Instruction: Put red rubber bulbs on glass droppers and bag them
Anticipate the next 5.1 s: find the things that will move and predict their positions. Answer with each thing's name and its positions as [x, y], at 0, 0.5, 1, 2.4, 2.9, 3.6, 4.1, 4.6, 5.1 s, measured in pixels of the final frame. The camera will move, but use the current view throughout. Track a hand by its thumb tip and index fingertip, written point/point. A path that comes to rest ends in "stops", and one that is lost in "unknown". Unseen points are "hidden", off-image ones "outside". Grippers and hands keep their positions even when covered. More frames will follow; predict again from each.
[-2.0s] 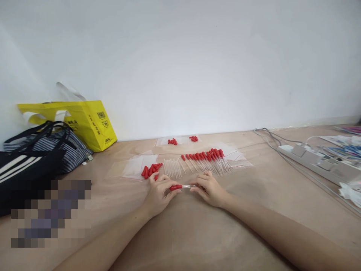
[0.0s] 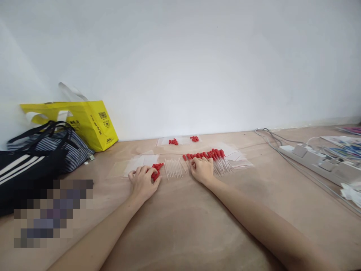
red rubber bulb: hidden hidden [180, 191] [174, 187] [175, 190] [176, 192] [176, 190] [177, 190] [173, 191]
glass dropper tube: hidden hidden [187, 163] [188, 186] [189, 188] stops
left hand: [160, 176]/[156, 176] [157, 174]/[156, 178] [179, 189]/[178, 192] [179, 186]/[181, 188] [181, 190]/[182, 193] [184, 192]/[183, 192] [181, 191]/[182, 192] [181, 192]/[183, 191] [184, 188]/[186, 193]
right hand: [193, 164]/[193, 166] [185, 165]/[186, 166] [190, 166]/[191, 167] [197, 188]/[190, 189] [202, 189]/[193, 191] [193, 188]/[191, 192] [195, 188]/[192, 193] [194, 188]/[191, 192] [189, 192]/[187, 193]

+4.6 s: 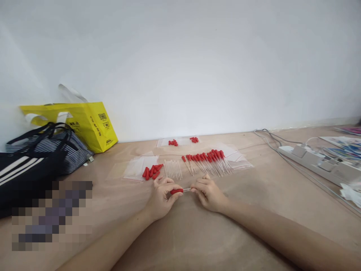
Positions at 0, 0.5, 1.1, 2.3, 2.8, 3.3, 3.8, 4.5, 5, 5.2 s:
red rubber bulb: [177, 191] [172, 192] [198, 158] hidden hidden hidden hidden hidden hidden hidden
glass dropper tube: [188, 190] [187, 190] [201, 166] hidden hidden hidden hidden hidden hidden hidden
red rubber bulb: hidden hidden hidden [160, 175] [173, 185] [181, 190] [180, 186] [178, 191] stops
glass dropper tube: hidden hidden hidden hidden [190, 170] [194, 186] [191, 187] [190, 189] stops
left hand: [181, 193]/[182, 193] [184, 189]/[185, 194] [156, 172]/[156, 170] [159, 176]/[158, 173] [172, 186]/[172, 186] [180, 190]/[183, 190] [180, 188]/[182, 188] [183, 190]/[183, 193] stops
right hand: [194, 189]/[191, 193] [189, 193]/[187, 194] [201, 167]/[199, 165] [179, 169]/[181, 170] [194, 172]/[192, 174] [200, 187]/[195, 188] [196, 189]/[192, 190] [196, 190]/[191, 193] stops

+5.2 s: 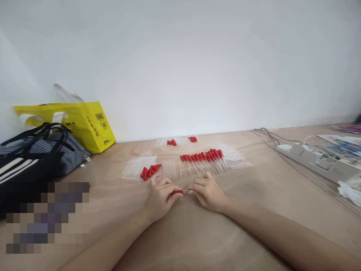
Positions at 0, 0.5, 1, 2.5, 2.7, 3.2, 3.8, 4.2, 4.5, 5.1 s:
red rubber bulb: hidden hidden hidden hidden hidden [144, 174] [177, 190] [177, 187] [177, 186] [177, 193]
glass dropper tube: hidden hidden hidden hidden hidden [188, 168] [191, 185] [188, 185] [187, 187] [188, 190]
left hand: [182, 193]/[181, 194] [180, 193]/[177, 199] [180, 195]/[180, 195] [154, 173]/[148, 170] [153, 173]/[148, 172] [151, 170]/[148, 172] [179, 192]/[181, 188] [179, 189]/[181, 189] [179, 187]/[181, 188] [180, 191]/[180, 195]
right hand: [191, 190]/[189, 193] [192, 192]/[189, 194] [193, 192]/[188, 192] [183, 166]/[185, 167] [179, 168]/[182, 170] [192, 170]/[193, 172] [199, 188]/[194, 189] [195, 189]/[191, 191] [194, 191]/[190, 192] [200, 189]/[188, 189]

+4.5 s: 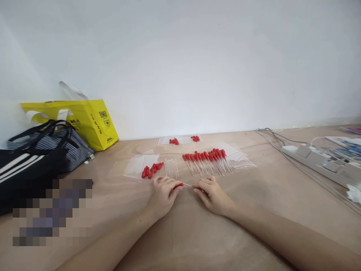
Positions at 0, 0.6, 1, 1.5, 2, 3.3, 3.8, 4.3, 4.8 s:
red rubber bulb: [179, 185] [179, 191] [177, 192] [178, 194] [178, 191] [204, 155] hidden hidden hidden
glass dropper tube: [190, 186] [190, 189] [190, 190] [189, 192] [189, 190] [207, 163] hidden hidden hidden
red rubber bulb: hidden hidden hidden hidden hidden hidden hidden [166, 185] [174, 188]
glass dropper tube: hidden hidden hidden hidden hidden hidden hidden [174, 171] [190, 163]
left hand: [181, 186]/[183, 187] [182, 190]/[183, 194] [183, 191]/[183, 195] [183, 192]/[183, 196] [183, 193]/[184, 193] [157, 174]/[152, 167] [154, 173]/[149, 174] [168, 184]/[165, 185] [176, 190]/[175, 188]
right hand: [197, 190]/[192, 191] [202, 189]/[190, 188] [203, 192]/[192, 193] [194, 193]/[189, 195] [194, 189]/[191, 194] [207, 163]/[206, 159] [197, 160]/[198, 162] [175, 167]/[177, 167] [193, 167]/[192, 169]

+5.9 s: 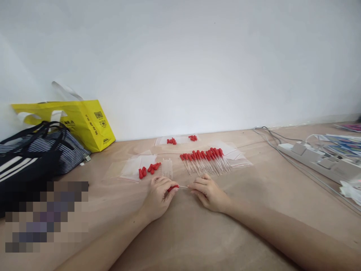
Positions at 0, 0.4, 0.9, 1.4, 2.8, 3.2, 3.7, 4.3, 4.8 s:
red rubber bulb: [173, 187] [174, 192] [176, 195] [177, 194] hidden hidden hidden hidden hidden
red rubber bulb: hidden hidden hidden hidden hidden [148, 173] [168, 184] [175, 184] [176, 182]
glass dropper tube: hidden hidden hidden hidden hidden [168, 169] [176, 165] [193, 177] [188, 182]
left hand: [177, 187]/[178, 189] [179, 191]/[180, 195] [181, 194]/[181, 197] [179, 193]/[176, 198] [153, 172]/[149, 171] [151, 171]/[147, 173] [165, 185]/[165, 186] [176, 185]/[178, 186] [176, 184]/[179, 184]
right hand: [194, 191]/[188, 191] [199, 190]/[189, 191] [191, 191]/[188, 195] [190, 191]/[188, 194] [187, 165]/[190, 168] [167, 168]/[172, 167] [175, 168]/[178, 172] [200, 183]/[193, 182] [196, 187]/[191, 187]

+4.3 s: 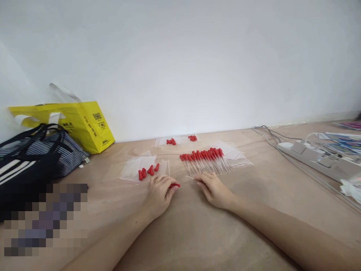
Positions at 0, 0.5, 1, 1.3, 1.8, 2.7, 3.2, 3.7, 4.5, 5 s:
red rubber bulb: [175, 185] [176, 183] [176, 189] [176, 193] [176, 195] [176, 195] [174, 189] [194, 155] hidden hidden
glass dropper tube: [193, 178] [188, 183] [187, 189] [187, 192] [187, 193] [188, 193] [185, 189] hidden hidden hidden
red rubber bulb: hidden hidden hidden hidden hidden hidden hidden hidden [144, 175] [173, 192]
glass dropper tube: hidden hidden hidden hidden hidden hidden hidden hidden [167, 171] [191, 174]
left hand: [177, 186]/[178, 187] [176, 185]/[180, 185] [178, 189]/[180, 191] [180, 192]/[181, 195] [182, 195]/[181, 198] [182, 194]/[182, 197] [180, 191]/[180, 192] [148, 173]/[147, 169] [151, 171]/[147, 173] [169, 191]/[170, 192]
right hand: [200, 184]/[193, 183] [196, 188]/[191, 188] [194, 191]/[188, 193] [195, 191]/[190, 194] [191, 192]/[189, 197] [190, 191]/[189, 197] [189, 192]/[185, 191] [196, 161]/[195, 158] [170, 169]/[170, 168] [200, 178]/[196, 178]

